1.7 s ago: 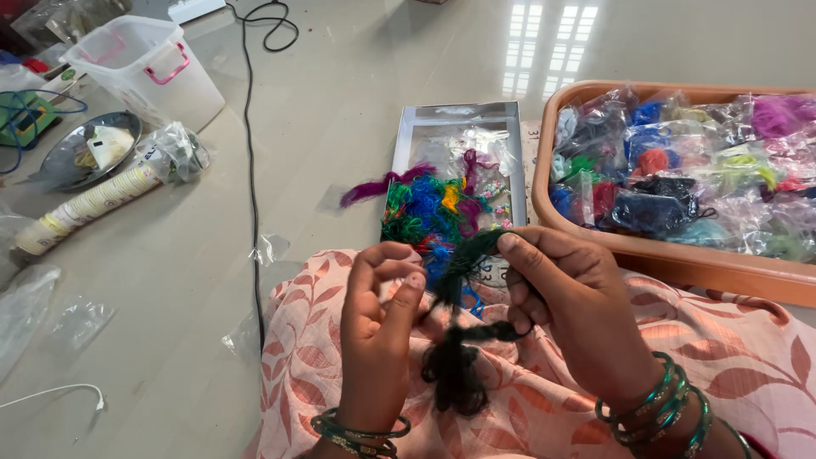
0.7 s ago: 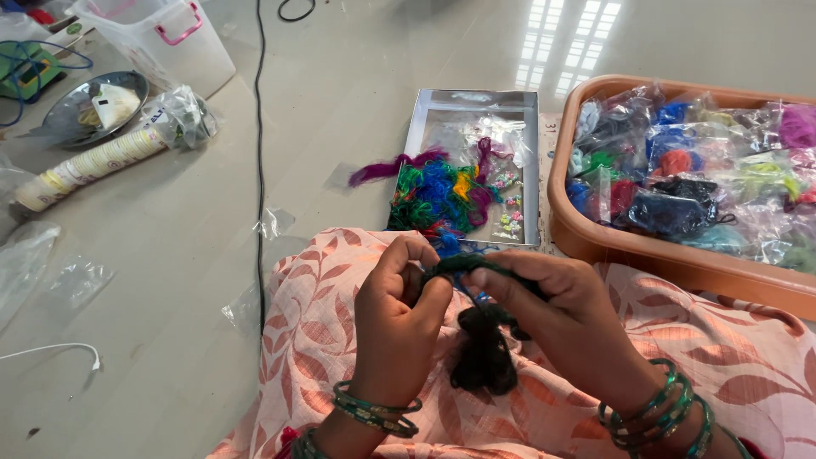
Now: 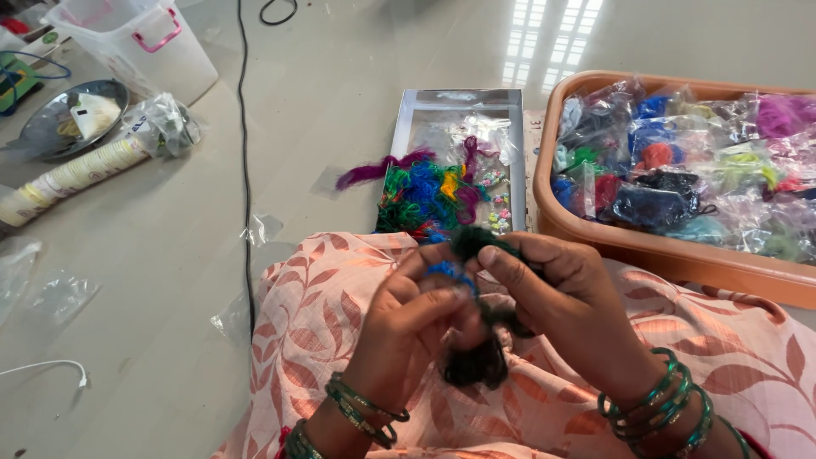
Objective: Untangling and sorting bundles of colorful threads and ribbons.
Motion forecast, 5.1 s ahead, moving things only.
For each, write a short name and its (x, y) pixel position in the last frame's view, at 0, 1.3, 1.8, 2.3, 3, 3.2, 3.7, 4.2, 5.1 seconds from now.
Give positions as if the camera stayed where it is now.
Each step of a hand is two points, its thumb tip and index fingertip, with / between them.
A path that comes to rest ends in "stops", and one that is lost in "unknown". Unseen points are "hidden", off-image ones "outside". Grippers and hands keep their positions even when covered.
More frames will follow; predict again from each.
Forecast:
dark green thread bundle: (491, 321) (461, 335) (449, 333) (450, 337) (444, 332) (449, 331) (447, 335) (488, 322) (478, 328)
left hand: (454, 288)/(459, 254) (442, 277)/(430, 262) (430, 266)/(432, 262) (439, 277)/(432, 270) (415, 262)/(419, 261) (408, 262)/(419, 256) (419, 268)/(418, 271) (437, 277)/(439, 273) (421, 284)/(429, 294)
right hand: (497, 257)/(477, 269) (468, 283)/(452, 268) (471, 282)/(453, 275) (477, 272)/(456, 271) (470, 274)/(453, 265) (474, 277)/(453, 274) (457, 289)/(450, 265) (505, 235)/(491, 242) (505, 263)/(489, 246)

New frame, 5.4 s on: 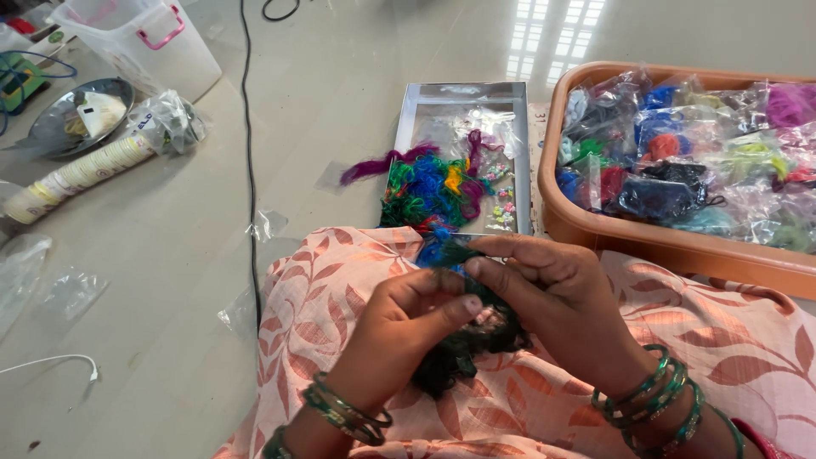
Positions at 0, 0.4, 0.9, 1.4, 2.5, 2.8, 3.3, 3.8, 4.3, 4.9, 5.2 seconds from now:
dark green thread bundle: (478, 337) (491, 344) (447, 353) (475, 351) (472, 342) (481, 340) (448, 349) (446, 344) (455, 345) (482, 331) (468, 336)
left hand: (468, 303)/(478, 295) (416, 263)/(436, 275) (451, 286)/(447, 253) (473, 305)/(474, 291) (422, 264)/(432, 278) (434, 269)/(453, 277) (429, 271)/(457, 282) (425, 268)/(448, 274) (428, 267)/(451, 264) (430, 267)/(455, 270) (413, 264)/(440, 269)
right hand: (487, 272)/(472, 255) (485, 270)/(469, 262) (500, 258)/(484, 263) (486, 269)/(476, 282) (487, 272)/(480, 259) (491, 262)/(488, 245) (516, 244)/(517, 209) (475, 290)/(479, 285) (484, 274)/(473, 266) (491, 268)/(483, 256) (493, 257)/(478, 225)

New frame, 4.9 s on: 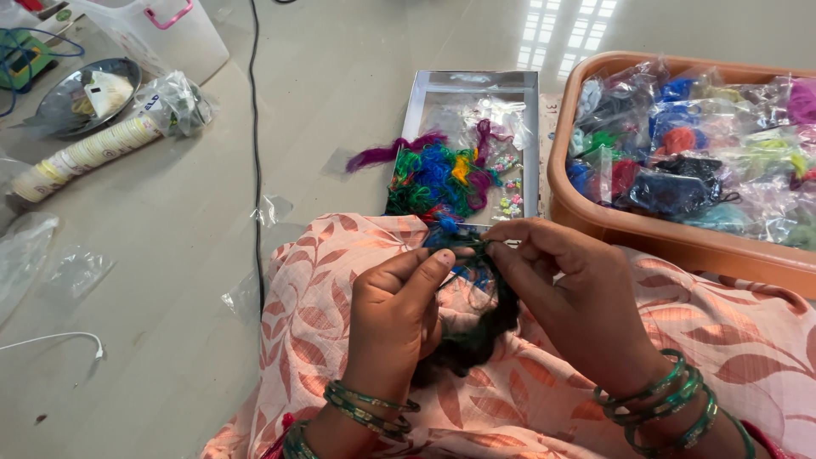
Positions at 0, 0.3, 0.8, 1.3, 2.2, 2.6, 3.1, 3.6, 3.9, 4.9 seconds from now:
dark green thread bundle: (491, 321) (477, 326) (365, 306) (342, 299) (334, 321) (289, 329) (308, 303) (303, 314) (365, 290) (641, 382)
left hand: (440, 254)/(466, 259) (423, 250)/(450, 257) (283, 249)/(265, 227) (212, 309)/(199, 287) (169, 337)/(154, 319) (169, 342)/(146, 321) (163, 330)/(167, 314) (201, 331)/(215, 316) (300, 335)/(306, 309) (524, 289)/(532, 296)
right hand: (502, 258)/(494, 245) (505, 246)/(491, 213) (427, 330)/(417, 297) (444, 292)/(439, 269) (448, 280)/(435, 257) (310, 376)/(313, 346) (380, 269)/(353, 245) (293, 260)/(259, 236) (410, 181)/(379, 146) outside

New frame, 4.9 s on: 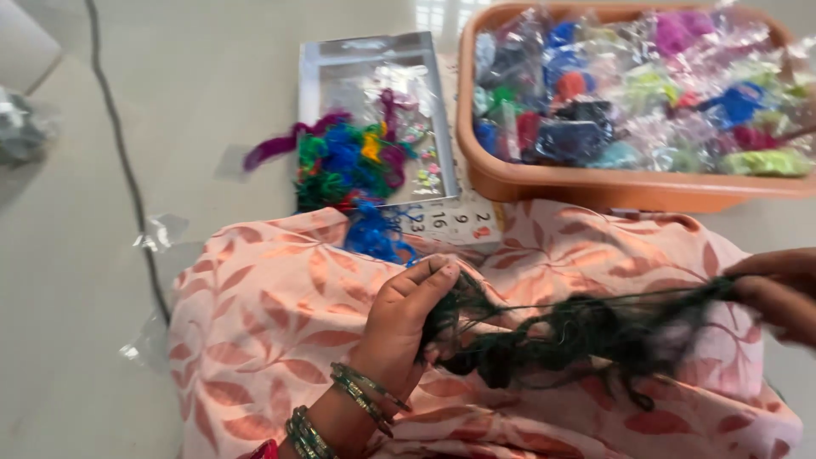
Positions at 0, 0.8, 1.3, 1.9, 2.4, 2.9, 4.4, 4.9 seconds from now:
dark green thread bundle: (567, 331) (493, 288) (485, 276) (483, 289) (480, 291) (493, 284) (517, 325) (523, 313)
left hand: (446, 269)/(456, 274) (429, 188)/(440, 202) (430, 188)/(437, 196) (449, 209)/(457, 205) (433, 207)/(434, 212) (438, 206)/(448, 214) (423, 242)/(426, 246) (434, 232)/(437, 237)
right hand: (767, 285)/(746, 268) (473, 218)/(465, 235) (476, 222)/(472, 231) (471, 215)/(465, 220) (455, 220)/(456, 223) (469, 211)/(468, 211) unknown

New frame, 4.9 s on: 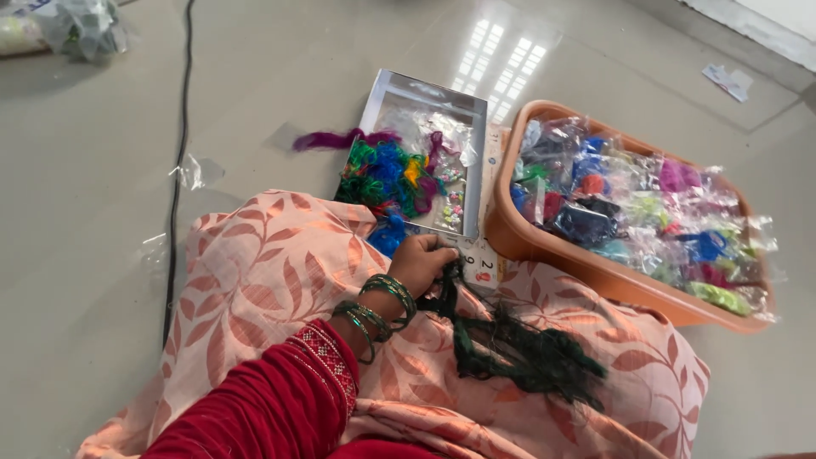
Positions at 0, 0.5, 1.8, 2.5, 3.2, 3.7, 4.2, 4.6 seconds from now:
dark green thread bundle: (510, 344) (510, 345) (495, 340) (587, 218) (514, 239) (555, 311) (567, 316) (575, 317)
left hand: (455, 252)/(454, 258) (454, 257)/(454, 262) (454, 244)/(454, 245) (436, 264)/(435, 250) (461, 275)/(465, 265) (441, 249)/(448, 245) (462, 262)/(472, 261) (445, 262)/(452, 263)

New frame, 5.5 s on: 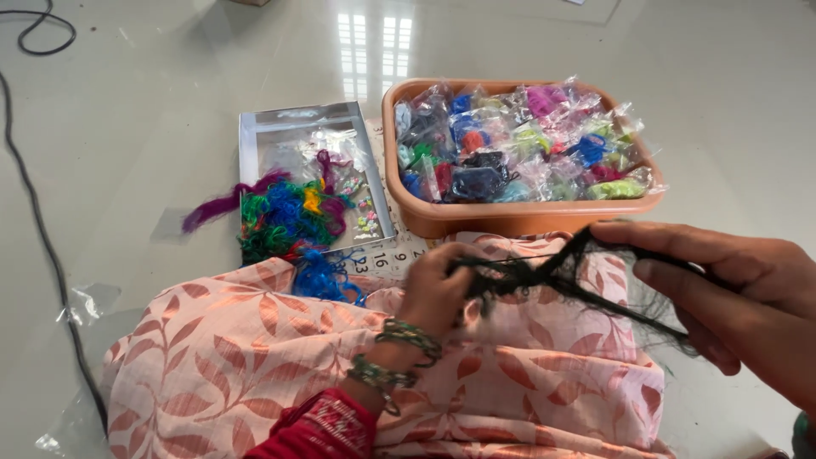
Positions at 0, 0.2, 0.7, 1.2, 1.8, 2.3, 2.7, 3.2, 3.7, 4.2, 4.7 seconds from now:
dark green thread bundle: (555, 272) (522, 270) (505, 267) (495, 276) (521, 281) (516, 284) (503, 299) (515, 296) (521, 309) (493, 329) (498, 330)
left hand: (466, 270)/(478, 255) (409, 255)/(410, 238) (386, 246)/(392, 260) (387, 250)/(389, 239) (398, 254)/(394, 267) (393, 233)/(404, 242) (398, 244)/(418, 255) (406, 248)/(414, 252) (414, 250)/(427, 269) (391, 256)/(387, 238) (391, 253)/(398, 239)
right hand: (649, 268)/(615, 242) (642, 288)/(611, 277) (646, 301)/(614, 292) (626, 314)/(609, 312) (686, 322)/(658, 307) (674, 329)/(641, 318) (668, 329)/(638, 319) (657, 327)/(631, 318) (634, 336)/(648, 276) (618, 399)/(607, 309) (635, 397)/(624, 312)

